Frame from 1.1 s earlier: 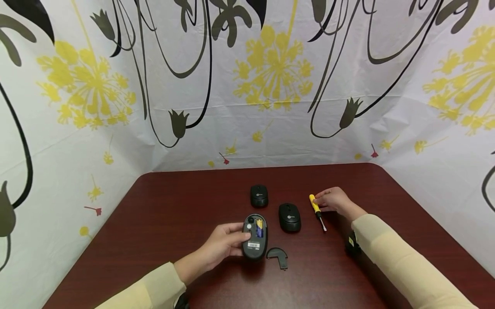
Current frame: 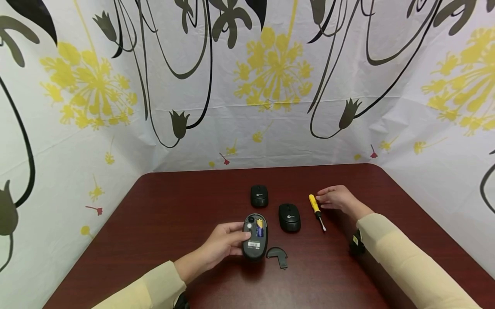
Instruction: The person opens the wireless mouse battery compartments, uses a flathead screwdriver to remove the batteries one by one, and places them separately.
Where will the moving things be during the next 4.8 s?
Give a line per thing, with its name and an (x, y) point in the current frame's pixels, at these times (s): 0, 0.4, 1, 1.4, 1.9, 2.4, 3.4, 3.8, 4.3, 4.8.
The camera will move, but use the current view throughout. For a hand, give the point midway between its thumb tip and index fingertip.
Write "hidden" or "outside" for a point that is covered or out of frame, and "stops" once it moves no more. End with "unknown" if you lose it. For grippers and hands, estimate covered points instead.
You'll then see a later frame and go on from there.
blue and yellow battery: (260, 228) (260, 228) (260, 229) (261, 229) (261, 229) (260, 231) (262, 229) (263, 219) (279, 212) (289, 226)
right hand: (322, 197) (315, 190) (293, 200) (279, 211) (268, 221) (264, 225) (264, 223) (268, 212) (281, 206) (289, 219)

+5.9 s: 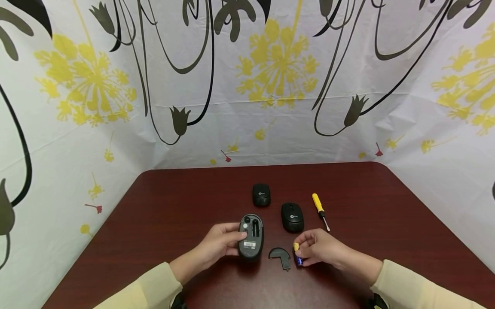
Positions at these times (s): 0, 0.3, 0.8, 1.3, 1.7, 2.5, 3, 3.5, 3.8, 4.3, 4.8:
black wireless mouse with gray underside: (251, 236) (248, 233) (239, 224) (217, 207) (199, 196) (184, 197) stops
left hand: (252, 231) (249, 229) (239, 220) (216, 203) (197, 192) (182, 192) stops

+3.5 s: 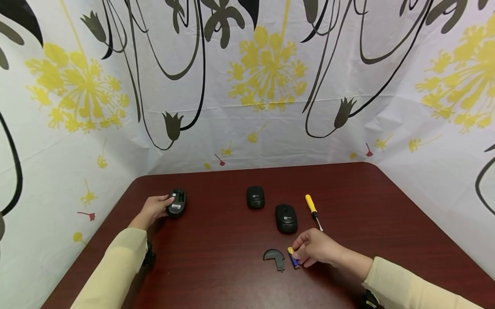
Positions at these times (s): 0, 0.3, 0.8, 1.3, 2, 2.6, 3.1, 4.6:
left hand: (175, 197) (174, 198) (175, 199) (173, 199) (169, 185) (201, 186) (242, 199) (283, 222)
right hand: (297, 254) (297, 255) (298, 254) (298, 254) (299, 251) (302, 226) (305, 213) (300, 222)

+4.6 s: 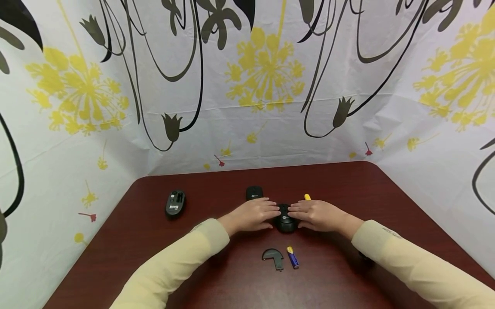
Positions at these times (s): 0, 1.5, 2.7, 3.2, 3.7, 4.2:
black wireless mouse with gray underside: (285, 218) (285, 216) (274, 208) (267, 216) (262, 222) (260, 230)
left hand: (281, 221) (283, 218) (273, 206) (263, 206) (259, 211) (257, 219)
right hand: (298, 221) (294, 218) (285, 206) (278, 208) (274, 211) (271, 217)

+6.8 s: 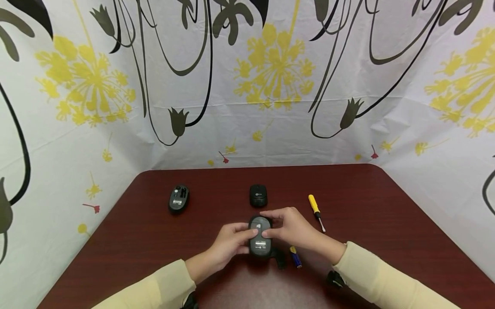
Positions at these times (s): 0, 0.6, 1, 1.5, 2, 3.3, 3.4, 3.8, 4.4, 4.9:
curved dark gray battery cover: (265, 222) (265, 223) (266, 222) (264, 217) (262, 217) (276, 210) (276, 211) (275, 219) (273, 225) (272, 226)
right hand: (264, 225) (265, 225) (266, 223) (266, 219) (266, 214) (283, 204) (284, 206) (283, 214) (279, 221) (278, 223)

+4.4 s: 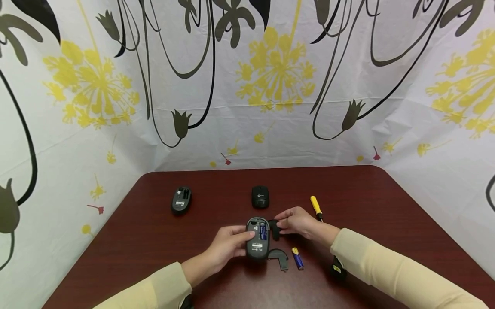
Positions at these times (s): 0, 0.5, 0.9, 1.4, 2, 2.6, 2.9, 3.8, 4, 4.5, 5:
right hand: (281, 222) (280, 224) (279, 223) (279, 223) (280, 224) (286, 213) (293, 204) (320, 192) (321, 194) (320, 198) (318, 200)

